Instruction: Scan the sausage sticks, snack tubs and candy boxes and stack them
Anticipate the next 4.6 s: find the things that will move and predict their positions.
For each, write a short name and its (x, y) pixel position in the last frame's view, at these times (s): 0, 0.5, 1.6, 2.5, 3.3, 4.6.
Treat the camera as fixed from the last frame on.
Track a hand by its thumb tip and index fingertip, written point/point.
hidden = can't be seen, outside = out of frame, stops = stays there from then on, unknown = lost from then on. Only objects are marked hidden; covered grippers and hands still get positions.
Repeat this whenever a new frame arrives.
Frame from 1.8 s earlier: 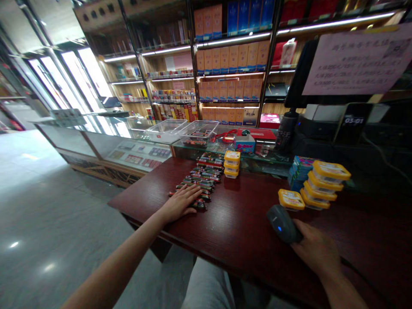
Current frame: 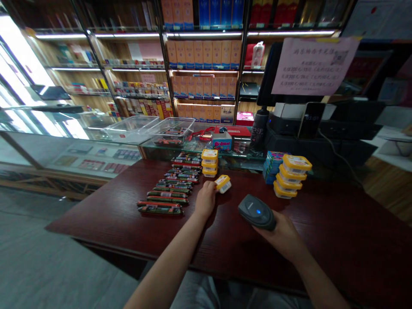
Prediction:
dark gray barcode scanner: (257, 212) (258, 212) (258, 215) (265, 209) (292, 222) (282, 216)
yellow-lidded snack tub: (223, 184) (222, 184) (210, 147) stops
yellow-lidded snack tub: (297, 164) (297, 164) (297, 164) (297, 164) (292, 156) (238, 184)
left hand: (215, 190)/(218, 188) (214, 190)/(217, 188) (203, 154)/(207, 147) (257, 165)/(265, 160) (282, 162)/(285, 161) (230, 189)/(233, 186)
right hand: (255, 224)/(251, 213) (261, 222)/(258, 215) (269, 223)/(263, 216) (276, 221)/(274, 216) (307, 236)/(301, 226) (289, 228)/(285, 219)

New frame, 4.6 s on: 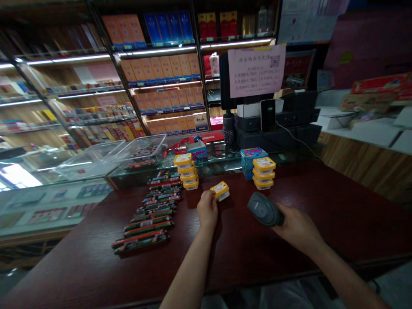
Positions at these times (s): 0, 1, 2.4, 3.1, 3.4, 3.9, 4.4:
dark gray barcode scanner: (265, 210) (267, 211) (267, 208) (251, 214) (250, 215) (261, 212) (259, 217)
yellow-lidded snack tub: (220, 191) (207, 180) stops
yellow-lidded snack tub: (264, 166) (264, 166) (237, 180) (212, 193) (212, 194) (213, 196) (208, 175)
left hand: (214, 198)/(216, 195) (209, 185)/(210, 187) (228, 187)/(232, 182) (208, 199)/(207, 196) (209, 200)/(208, 197) (206, 202)/(209, 197) (205, 185)/(207, 184)
right hand: (272, 220)/(268, 212) (279, 217)/(271, 210) (281, 215)/(276, 211) (251, 227)/(249, 216) (251, 227)/(247, 218) (271, 219)/(266, 212) (272, 222)/(265, 217)

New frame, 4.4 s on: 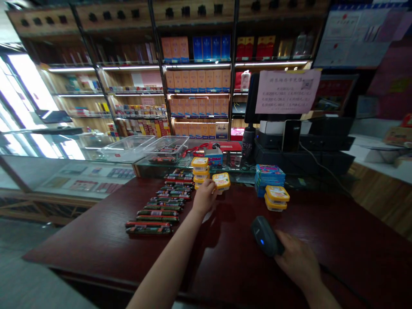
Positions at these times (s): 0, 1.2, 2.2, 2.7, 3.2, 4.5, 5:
yellow-lidded snack tub: (277, 194) (277, 194) (278, 191) (268, 186) (223, 198) (219, 171) (218, 170)
left hand: (216, 189)/(218, 190) (215, 187)/(218, 185) (268, 198)/(273, 192) (257, 193)/(262, 190) (216, 204)/(217, 202) (212, 182)/(216, 181) (213, 177)/(215, 177)
right hand: (279, 247)/(272, 239) (281, 247)/(271, 238) (280, 243)/(277, 237) (281, 244)/(277, 235) (270, 244)/(266, 235) (280, 247)/(272, 237) (281, 249)/(272, 238)

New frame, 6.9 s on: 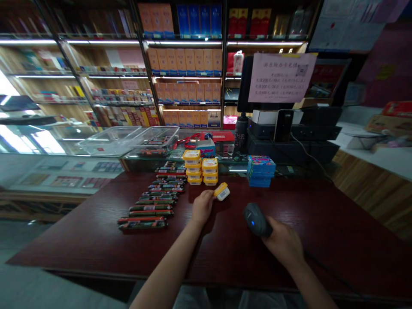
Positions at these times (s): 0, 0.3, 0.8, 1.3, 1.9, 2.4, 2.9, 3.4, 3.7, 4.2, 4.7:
yellow-lidded snack tub: (221, 191) (222, 191) (222, 192) (220, 181) (211, 158) (210, 157) stops
blue and pink candy box: (261, 161) (261, 161) (261, 161) (261, 161) (261, 161) (261, 161) (261, 161) (261, 161) (261, 161) (260, 160) (227, 180)
left hand: (213, 197)/(216, 194) (215, 198)/(217, 193) (215, 197)/(217, 193) (212, 188)/(215, 181) (207, 164)/(209, 158) (206, 164)/(209, 157) (213, 186)/(210, 169) (227, 186)/(233, 175) (253, 172)/(257, 161) (260, 166)/(259, 169) (227, 186)/(224, 185)
right hand: (265, 229)/(262, 224) (253, 233)/(251, 223) (259, 231)/(256, 223) (267, 230)/(261, 223) stops

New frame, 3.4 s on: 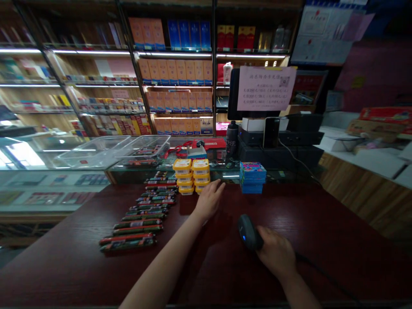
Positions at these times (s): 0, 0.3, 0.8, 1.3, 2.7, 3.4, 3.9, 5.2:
dark gray barcode scanner: (249, 233) (249, 231) (249, 232) (249, 234) (257, 226) (257, 231) (254, 229) (254, 228)
blue and pink candy box: (253, 167) (253, 167) (252, 168) (220, 189) (219, 198) (194, 204) (194, 208) (194, 208)
blue and pink candy box: hidden hidden hidden (253, 171) (253, 171) (253, 171) (253, 171) (237, 176)
left hand: (220, 195)/(226, 184) (246, 180)/(249, 169) (252, 174)/(252, 177) (220, 196)/(216, 195) (215, 204)/(217, 200) (197, 212)/(194, 213) (213, 207)/(215, 203) (233, 184)/(232, 185)
right hand: (260, 240)/(256, 234) (261, 240)/(256, 236) (261, 241)/(256, 235) (262, 241)/(256, 235) (264, 234)/(264, 229) stops

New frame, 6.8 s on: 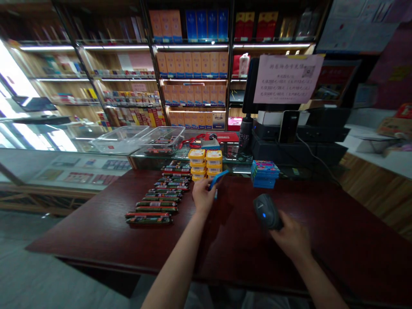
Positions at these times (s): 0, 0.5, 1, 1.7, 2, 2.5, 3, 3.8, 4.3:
dark gray barcode scanner: (267, 213) (265, 221) (265, 221) (264, 222) (263, 222) (261, 221) (261, 223) (268, 216) (271, 217)
blue and pink candy box: (218, 179) (210, 191) (211, 189) (211, 190) (200, 190) (204, 190) stops
blue and pink candy box: (266, 167) (266, 167) (266, 167) (266, 167) (266, 167) (266, 167) (270, 168) (228, 189) (229, 189)
left hand: (216, 184)/(215, 183) (212, 200)/(211, 198) (218, 199)/(211, 194) (216, 199)/(210, 196) (221, 194)/(221, 190) (271, 173)/(276, 168) (269, 174)/(270, 176) (232, 196)/(225, 190) (232, 196)/(226, 190)
right hand: (273, 223)/(273, 216) (274, 228)/(270, 222) (274, 229)/(270, 221) (273, 230)/(269, 222) (273, 231)/(269, 222) (273, 232)/(267, 223) (274, 232)/(268, 224) (267, 226)/(266, 219) (267, 227)/(266, 221)

